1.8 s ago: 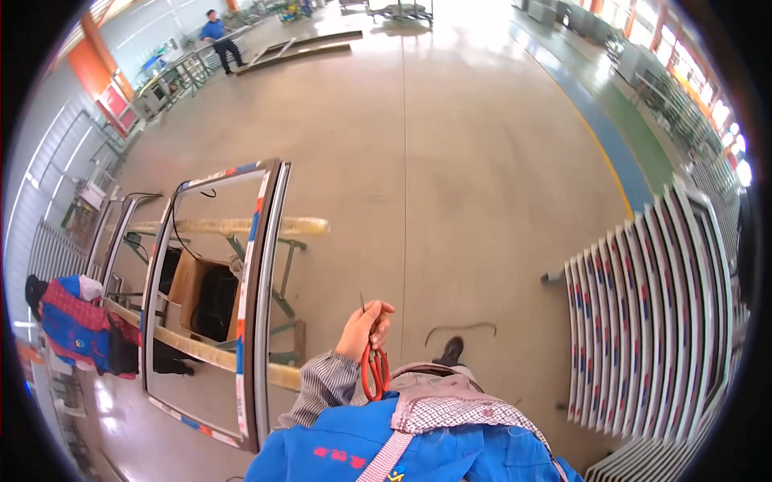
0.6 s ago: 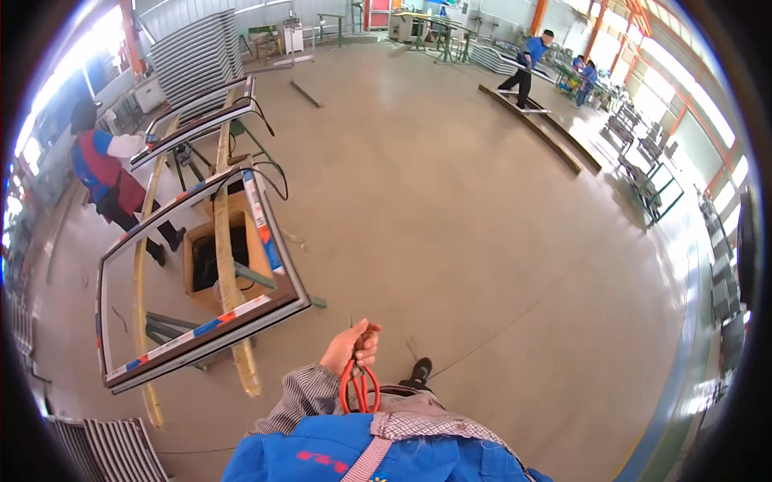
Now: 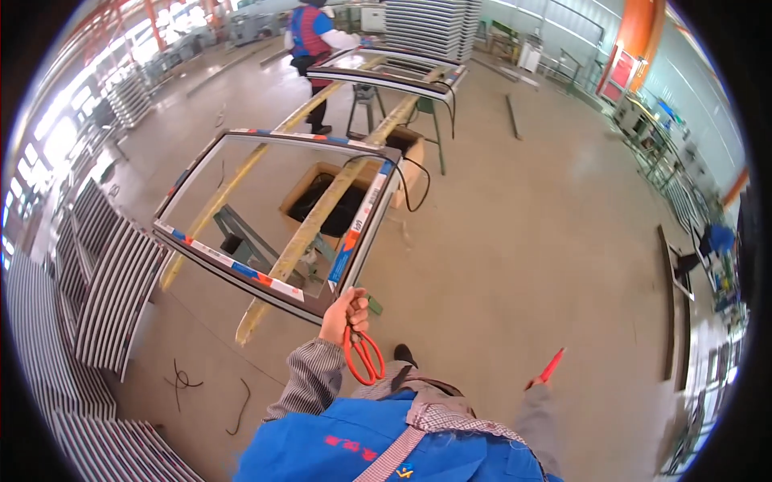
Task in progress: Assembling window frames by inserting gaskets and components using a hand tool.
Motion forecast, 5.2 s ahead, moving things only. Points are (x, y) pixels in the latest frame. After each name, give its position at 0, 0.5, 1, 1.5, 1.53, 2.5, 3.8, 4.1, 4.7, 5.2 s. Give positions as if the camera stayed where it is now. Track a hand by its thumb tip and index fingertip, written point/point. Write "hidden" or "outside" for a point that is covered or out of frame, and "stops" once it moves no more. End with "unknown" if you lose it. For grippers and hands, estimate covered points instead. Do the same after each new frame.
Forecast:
red-handled scissors: (359, 346) (391, 222) (377, 201) (381, 196) (379, 202) (451, 231) (440, 183) (445, 173) (432, 167) (433, 164)
red double-ended roller tool: (551, 366) (526, 278) (498, 212) (464, 165) (459, 161) (376, 165) stops
black rubber gasket strip: (416, 166) (416, 166) (399, 182) (409, 185) (408, 186) (332, 209) (338, 181) (341, 178) (368, 199) (361, 197)
left hand: (348, 291)/(362, 294) (377, 184)/(379, 188) (352, 178)/(358, 185) (342, 178)/(344, 180) (338, 187)/(339, 189) (417, 236)/(412, 240) (407, 183)/(409, 186) (407, 177)/(406, 180) stops
right hand: (532, 383)/(532, 383) (482, 316)/(481, 313) (497, 229)/(498, 229) (464, 177)/(465, 179) (461, 173)/(463, 175) (378, 163)/(368, 159) (435, 182)/(430, 185) (441, 177)/(445, 183) (423, 163)/(435, 174) (424, 161)/(438, 168)

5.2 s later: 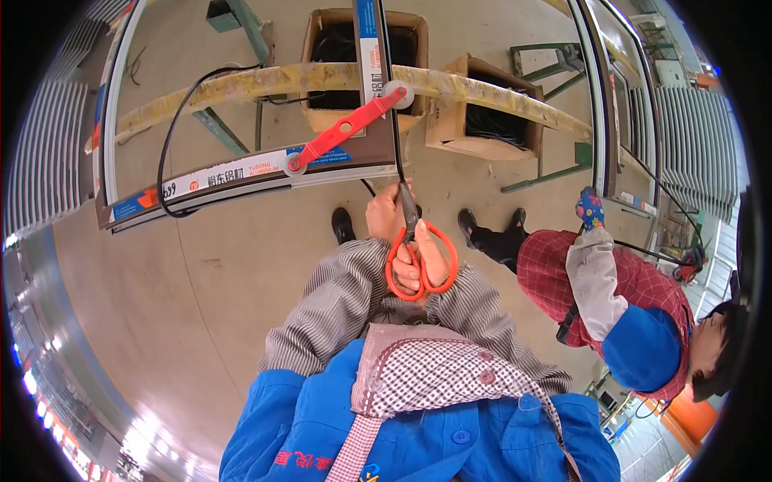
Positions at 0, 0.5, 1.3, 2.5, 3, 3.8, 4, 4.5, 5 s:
red-handled scissors: (417, 247) (460, 231) (452, 218) (424, 220) (432, 219) (346, 212) (345, 210) (341, 202) (311, 255)
black rubber gasket strip: (163, 199) (181, 227) (178, 223) (194, 230) (196, 229) (195, 224) (196, 231) (165, 192) (158, 212)
left hand: (407, 189)/(408, 184) (404, 191)/(403, 182) (403, 187)/(401, 178) (385, 181)/(386, 177) (393, 166)/(392, 172) (370, 183)/(354, 184) (369, 183)/(352, 182) (368, 185)/(347, 179) (343, 202)/(337, 196)
right hand: (423, 223)/(408, 261) (452, 224)/(453, 252) (436, 214)/(457, 237) (392, 157)/(400, 159) (400, 148)/(406, 162) (392, 185)/(396, 187) (380, 180)/(389, 188) (372, 172)/(377, 175) (313, 263)/(315, 244)

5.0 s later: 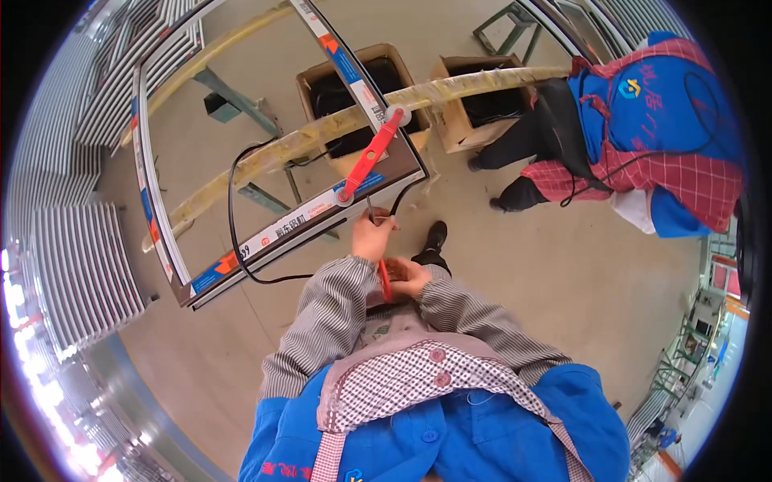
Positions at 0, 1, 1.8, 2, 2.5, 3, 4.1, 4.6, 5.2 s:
red-handled scissors: (382, 272) (381, 269) (414, 269) (419, 267) (419, 264) (395, 253) (413, 232) (411, 231) (385, 241)
red double-ended roller tool: (373, 154) (373, 154) (373, 154) (373, 154) (373, 154) (373, 154) (379, 161) (427, 170) (388, 186)
black rubber gasket strip: (241, 265) (249, 263) (243, 236) (270, 311) (169, 243) (194, 191) (209, 204) stops
left hand: (393, 218)/(387, 216) (322, 252)/(315, 246) (275, 266)/(278, 261) (139, 258)/(146, 247) (110, 305)/(110, 288) (219, 240)/(210, 234) (367, 204)/(374, 210) (369, 204)/(371, 210) (336, 220)/(346, 224)
right hand: (386, 278)/(382, 263) (370, 273)/(384, 275) (411, 285)/(423, 274) (414, 281)/(427, 271) (412, 277)/(426, 266) (397, 267)/(407, 246) (413, 135)/(376, 141) (454, 158)/(420, 165) (406, 171)/(380, 182)

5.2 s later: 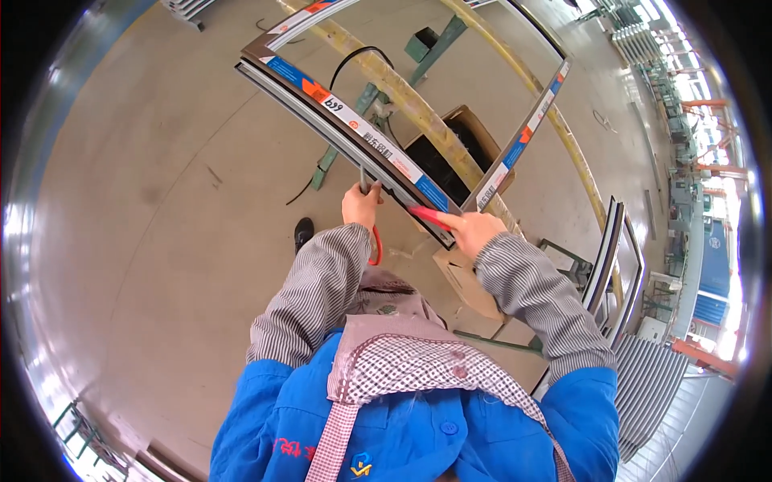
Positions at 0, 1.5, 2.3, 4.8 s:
red-handled scissors: (374, 235) (329, 202) (429, 112) hidden
red double-ended roller tool: (439, 219) (325, 176) (426, 94) hidden
left hand: (377, 183)/(374, 194) (296, 136)/(316, 142) (227, 139)/(230, 135) (106, 232)/(108, 229)
right hand: (457, 229)/(437, 212) (332, 207)/(335, 171) (428, 109)/(427, 110) unknown

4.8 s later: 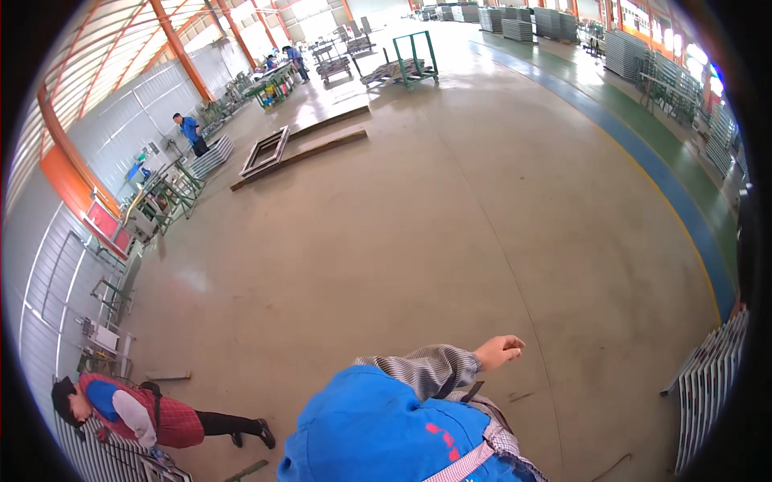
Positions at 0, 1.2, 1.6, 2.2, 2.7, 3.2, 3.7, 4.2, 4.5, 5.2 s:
left hand: (517, 351)/(521, 345) (638, 296)/(638, 295) (653, 304)/(652, 304) (667, 342)/(663, 345) (702, 366)/(699, 369) unknown

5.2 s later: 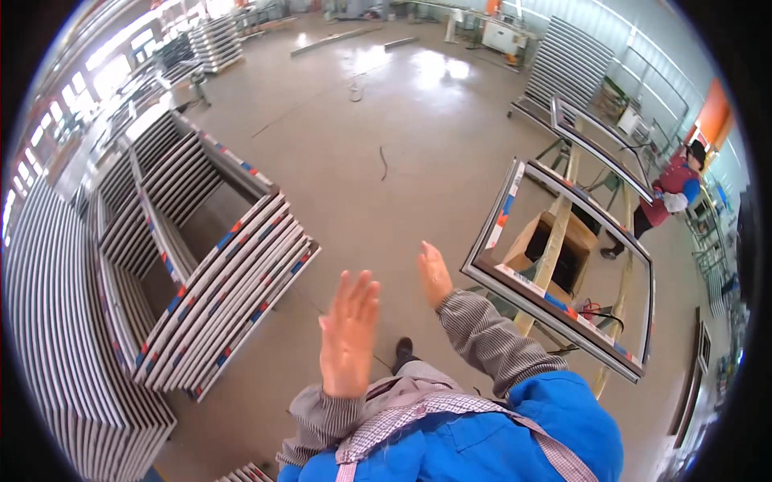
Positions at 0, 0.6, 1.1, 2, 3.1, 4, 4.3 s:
left hand: (327, 307)/(364, 275) (306, 288)/(301, 280) (350, 210)/(347, 210) (427, 179)/(424, 180) (511, 59)/(516, 65) (516, 59)/(518, 66) (509, 60)/(514, 69)
right hand: (411, 262)/(418, 245) (449, 150)/(439, 149) (487, 216)/(512, 215) (492, 223)/(505, 235) (492, 219)/(502, 232) stops

